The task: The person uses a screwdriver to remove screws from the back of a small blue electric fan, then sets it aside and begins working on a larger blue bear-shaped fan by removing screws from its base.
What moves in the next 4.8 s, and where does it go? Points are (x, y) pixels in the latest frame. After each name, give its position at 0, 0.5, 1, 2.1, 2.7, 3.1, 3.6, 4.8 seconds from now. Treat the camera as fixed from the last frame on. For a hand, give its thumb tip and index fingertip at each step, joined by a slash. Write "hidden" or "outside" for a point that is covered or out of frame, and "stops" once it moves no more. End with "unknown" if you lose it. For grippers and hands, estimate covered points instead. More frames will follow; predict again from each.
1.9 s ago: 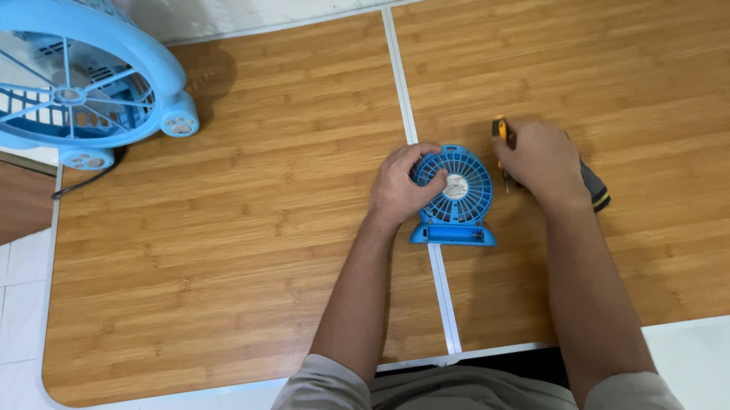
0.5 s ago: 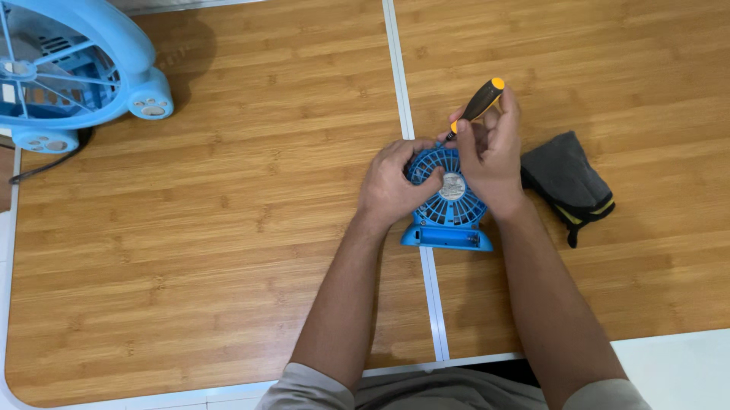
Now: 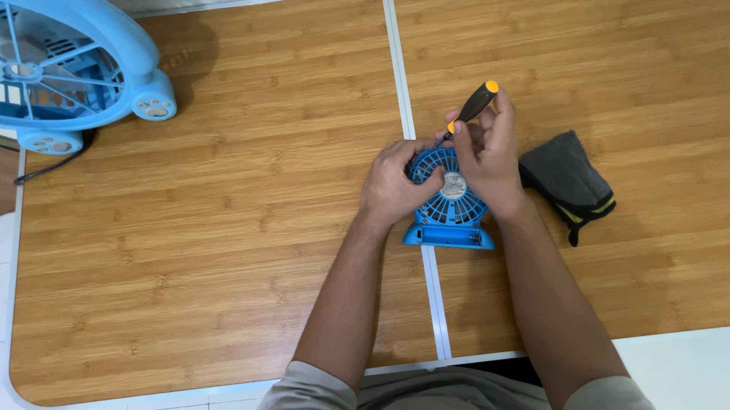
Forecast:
black and yellow screwdriver: (467, 114) (465, 112) (454, 120) (459, 127) (453, 123) (457, 128) (455, 127) (450, 121)
right hand: (456, 126)/(490, 82) (454, 129)/(502, 72) (451, 130)/(478, 81) (447, 121)/(465, 91) (451, 132)/(466, 87) (437, 134)/(469, 99) (443, 127)/(460, 94) (448, 125)/(458, 87)

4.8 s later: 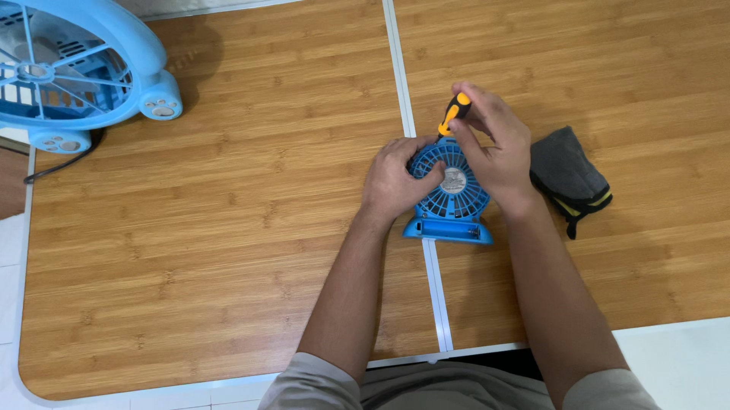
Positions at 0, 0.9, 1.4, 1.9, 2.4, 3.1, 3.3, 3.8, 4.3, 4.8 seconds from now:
right hand: (449, 123)/(460, 84) (458, 126)/(464, 89) (457, 128)/(464, 85) (461, 121)/(463, 83) (450, 124)/(453, 88) (467, 118)/(465, 83) (457, 122)/(457, 91) (458, 122)/(456, 88) (456, 120)/(469, 89) (444, 125)/(465, 97)

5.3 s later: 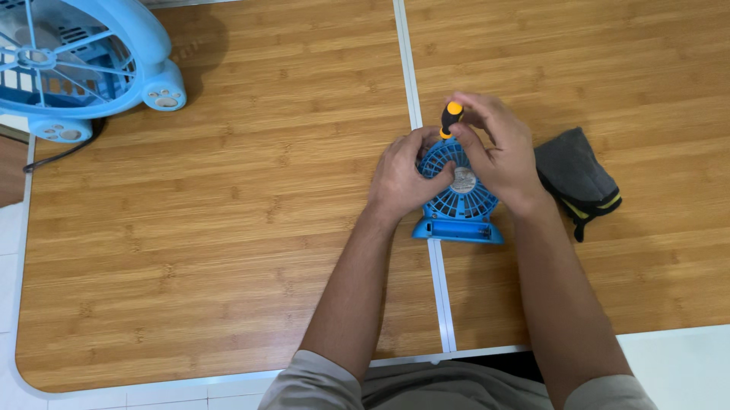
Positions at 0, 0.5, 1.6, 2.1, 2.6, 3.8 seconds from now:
small blue fan: (461, 188) (462, 186) (461, 191) (460, 192) (460, 192) (437, 162)
black and yellow screwdriver: (449, 122) (459, 116) (470, 118) (454, 123) (496, 111) (501, 124)
left hand: (452, 169)/(436, 131) (454, 166)/(439, 130) (454, 170)/(441, 129) (454, 171)/(441, 130) (455, 173)/(445, 138) (410, 128)/(409, 115)
right hand: (449, 124)/(453, 91) (450, 120)/(471, 89) (448, 118)/(479, 87) (439, 133)/(457, 97) (477, 102)/(515, 77) (454, 146)/(456, 115)

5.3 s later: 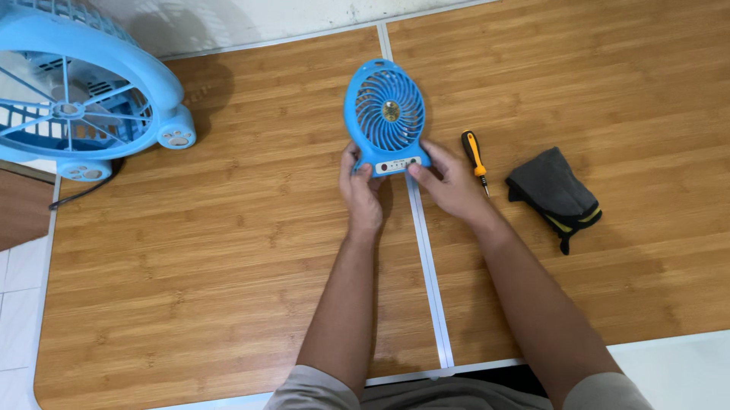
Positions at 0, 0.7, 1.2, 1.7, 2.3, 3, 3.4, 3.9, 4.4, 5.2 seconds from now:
small blue fan: (387, 118) (400, 124) (401, 118) (434, 113) (554, 76) (600, 67) (614, 59) (622, 42) (621, 32) (630, 14)
left hand: (365, 165)/(362, 142) (411, 155)/(390, 142) (411, 158)/(389, 149) (446, 158)/(422, 146) (562, 115)/(531, 100) (594, 90)/(573, 77) (608, 82)/(592, 56) (596, 71)/(592, 59) (603, 84)/(601, 52) (602, 88)/(594, 54)
right hand: (412, 169)/(414, 142) (419, 157)/(430, 125) (421, 156)/(434, 132) (458, 154)/(476, 128) (584, 120)/(605, 90) (622, 88)/(653, 66) (616, 95)/(659, 68) (604, 95)/(636, 64) (608, 93)/(640, 57) (621, 79)/(635, 49)

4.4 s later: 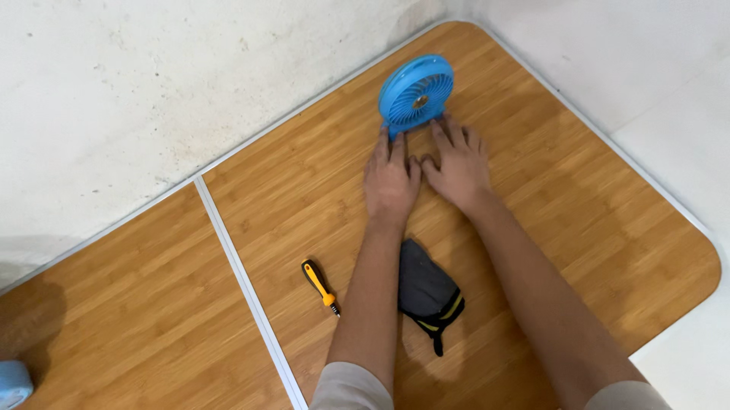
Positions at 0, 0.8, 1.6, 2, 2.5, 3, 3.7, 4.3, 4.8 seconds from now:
small blue fan: (416, 97) (413, 80) stops
large blue bear-shaped fan: (13, 384) (13, 384) (13, 384) (13, 384) outside outside (45, 386) (130, 360) (125, 376)
left hand: (414, 158)/(398, 132) (417, 159)/(396, 132) (267, 338)/(243, 316) outside outside outside outside outside outside
right hand: (425, 161)/(435, 122) (429, 146)/(426, 116) (300, 194)/(297, 190) (101, 351)/(96, 332) outside (32, 332)/(26, 290) (167, 328)/(160, 299) (240, 310)/(240, 278) (231, 331)/(234, 288)

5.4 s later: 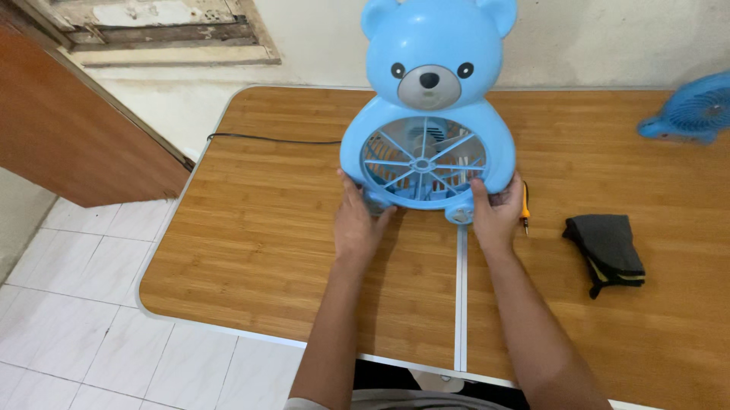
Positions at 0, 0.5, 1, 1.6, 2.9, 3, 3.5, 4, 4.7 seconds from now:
large blue bear-shaped fan: (427, 142) (434, 132) (423, 127) (416, 150) (393, 153) (380, 154) (351, 161) (381, 161) (405, 179)
black power cord: (277, 140) (277, 140) (277, 140) (277, 140) (277, 140) (461, 224) (475, 187) (511, 163) (499, 150)
left hand: (393, 210)/(337, 170) (490, 208)/(441, 155) (481, 196)/(436, 168) (394, 216)/(384, 191) (317, 184)/(337, 184) (308, 185)/(327, 179) (279, 189)/(303, 182) (313, 182)/(335, 189) (338, 185)/(358, 194)
right hand: (475, 182)/(499, 164) (464, 189)/(500, 171) (444, 204)/(469, 178) (494, 185)/(486, 154) (463, 195)/(459, 169) (457, 207)/(451, 175) (481, 179)/(476, 175) (510, 173)/(517, 162) (504, 153)/(504, 135)

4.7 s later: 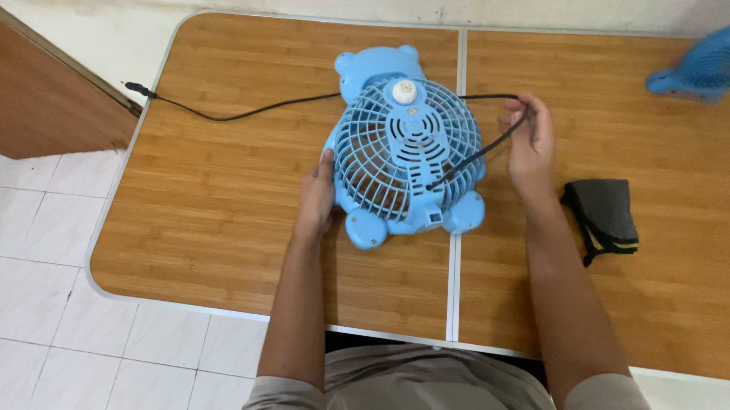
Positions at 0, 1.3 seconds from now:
large blue bear-shaped fan: (405, 148) (416, 173)
black power cord: (522, 117) (469, 91)
left hand: (327, 154)/(349, 164) (374, 100)/(350, 101)
right hand: (517, 120)/(518, 98) (461, 86)/(463, 83)

